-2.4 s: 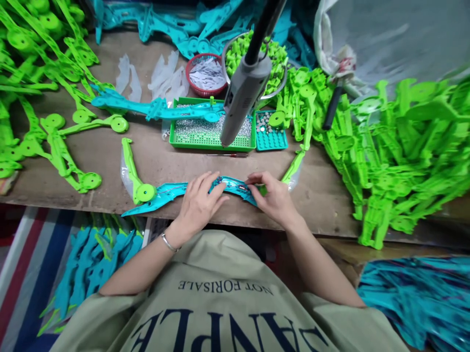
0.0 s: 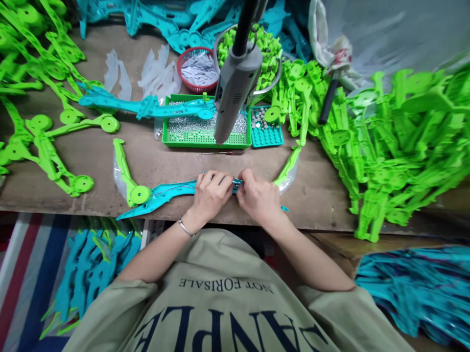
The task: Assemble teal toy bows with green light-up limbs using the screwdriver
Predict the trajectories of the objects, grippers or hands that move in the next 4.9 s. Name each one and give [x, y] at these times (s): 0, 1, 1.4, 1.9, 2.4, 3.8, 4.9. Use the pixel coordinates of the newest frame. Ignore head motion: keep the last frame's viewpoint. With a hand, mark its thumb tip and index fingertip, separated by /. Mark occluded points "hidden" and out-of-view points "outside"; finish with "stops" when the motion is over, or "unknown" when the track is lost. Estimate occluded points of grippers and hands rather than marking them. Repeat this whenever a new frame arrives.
left hand: [231, 184]/[233, 182] [230, 185]/[236, 183] [229, 184]/[230, 186] [231, 185]/[231, 185] [227, 186]/[233, 181] [231, 192]/[234, 185] [203, 216]/[208, 212]
right hand: [244, 185]/[241, 183] [250, 187]/[245, 185] [248, 187]/[240, 185] [240, 183]/[238, 182] [241, 184]/[239, 188] [264, 193]/[254, 185] [234, 191]/[219, 185]

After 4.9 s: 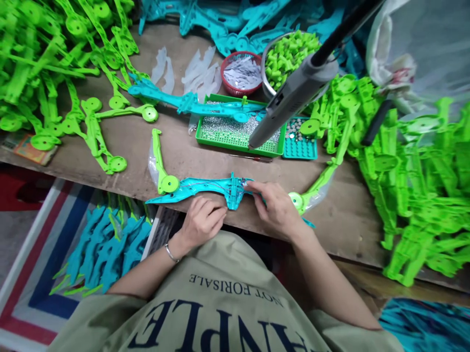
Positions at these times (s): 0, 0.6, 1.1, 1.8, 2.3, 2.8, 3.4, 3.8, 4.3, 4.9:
teal bow cover shell: [188, 103] [188, 103] [188, 103] [133, 78] [191, 123] [252, 170] [258, 165] [274, 169] [291, 176] [284, 180]
left hand: [222, 214]/[228, 211] [236, 214]/[238, 199] [180, 148]/[189, 136] [143, 94]/[144, 79] unknown
right hand: [258, 195]/[244, 187] [248, 189]/[239, 183] [256, 197]/[239, 188] [359, 189]/[365, 170] [369, 228]/[413, 207] [299, 195]/[310, 167] [284, 191]/[284, 163] [292, 197]/[292, 171] [309, 208]/[311, 185] [305, 209]/[306, 185]

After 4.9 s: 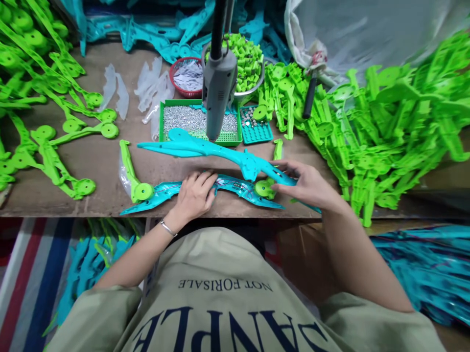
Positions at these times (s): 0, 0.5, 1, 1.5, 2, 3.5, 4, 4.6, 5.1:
teal bow half with green limbs: [209, 184] [210, 186] [210, 190] [210, 190] [210, 190] [210, 191] [208, 188] [203, 186] [195, 190]
teal bow cover shell: [249, 165] [226, 161] [223, 164] [217, 172] [214, 188] [209, 188] [208, 185] [205, 182] [199, 187]
left hand: [213, 188]/[217, 176] [212, 190]/[217, 177] [214, 208]/[224, 200] [201, 233]/[214, 227] [189, 237]/[198, 229] [212, 185]/[209, 173] [213, 192]/[211, 176] [233, 201]/[226, 197] [258, 195]/[246, 194]
right hand: [270, 186]/[268, 165] [246, 183]/[245, 161] [243, 185]/[242, 164] [243, 189]/[240, 169] [238, 196]/[235, 178] [206, 195]/[207, 198] [218, 202]/[219, 207] [234, 193]/[235, 187] [224, 189]/[228, 190]

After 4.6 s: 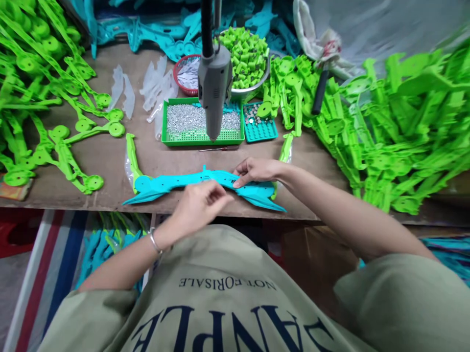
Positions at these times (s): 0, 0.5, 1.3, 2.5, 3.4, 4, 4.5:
teal bow half with green limbs: [205, 185] [197, 189] [195, 184] [219, 185] [231, 188] [227, 182] [226, 172]
teal bow cover shell: [205, 181] [198, 186] [197, 181] [213, 183] [219, 185] [213, 181] [217, 169]
left hand: [232, 200]/[225, 195] [258, 194]/[247, 193] [255, 191]/[242, 190] [263, 201]/[256, 190] [168, 202]/[170, 197] [170, 208]/[173, 216] [153, 189]/[163, 189]
right hand: [234, 192]/[236, 186] [224, 188]/[229, 189] [271, 178]/[276, 191] [165, 179]/[187, 181] [193, 187]/[205, 192] [174, 179]/[194, 190] [164, 163]/[179, 173]

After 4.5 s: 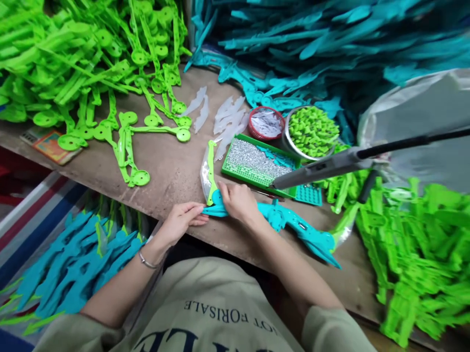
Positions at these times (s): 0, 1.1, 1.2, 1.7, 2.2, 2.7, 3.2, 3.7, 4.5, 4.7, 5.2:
teal bow half with green limbs: [275, 218] [265, 218] [265, 215] [264, 217] [258, 215] [256, 215] [252, 220] [249, 217] [255, 215] stops
teal bow cover shell: [276, 215] [266, 215] [266, 212] [265, 214] [258, 213] [256, 212] [253, 218] [250, 215] [255, 212] stops
gray electric screwdriver: [321, 169] [321, 169] [321, 169] [319, 158] [278, 147] [270, 144] [238, 186] [252, 165] [267, 143] [267, 142] [298, 151]
left hand: [209, 209]/[208, 209] [200, 201]/[193, 199] [199, 199]/[192, 198] [195, 199]/[194, 200] [192, 199]/[195, 201] [192, 199]/[196, 202] [193, 201]/[199, 204] [192, 201]/[198, 208] [193, 199]/[196, 203] stops
right hand: [219, 183]/[222, 195] [263, 206]/[264, 193] [266, 204]/[269, 193] [279, 167]/[298, 149] [246, 143]/[248, 138] [243, 144]/[249, 143] [206, 193]/[210, 182] unknown

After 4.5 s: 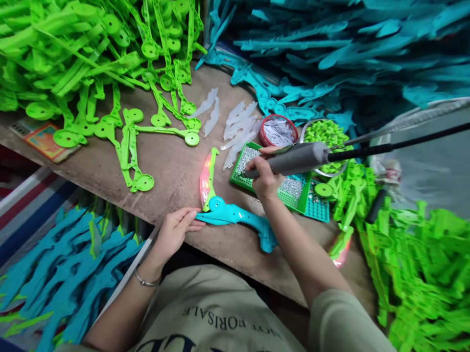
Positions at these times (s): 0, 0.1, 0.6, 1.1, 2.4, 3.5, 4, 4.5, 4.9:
teal bow half with green limbs: [267, 233] [267, 233] [270, 235] [269, 233] [273, 233] [266, 230] [262, 227] [261, 228] [251, 226]
teal bow cover shell: [267, 230] [267, 230] [270, 232] [269, 230] [274, 230] [267, 227] [263, 225] [262, 225] [252, 223]
gray electric screwdriver: [292, 160] [291, 159] [342, 179] [296, 209] [320, 170] outside outside outside outside
left hand: [201, 212]/[202, 213] [201, 212]/[202, 212] [202, 212]/[202, 212] [202, 212]/[203, 212] [204, 210]/[200, 209] [312, 282]/[326, 252] [318, 280]/[323, 251] [318, 279]/[322, 252] [311, 282]/[313, 250]
right hand: [256, 155]/[262, 153] [256, 154]/[261, 153] [275, 176]/[281, 170] [241, 208]/[245, 203] [285, 163]/[291, 161] [424, 312]/[435, 306] [407, 317]/[420, 316] unknown

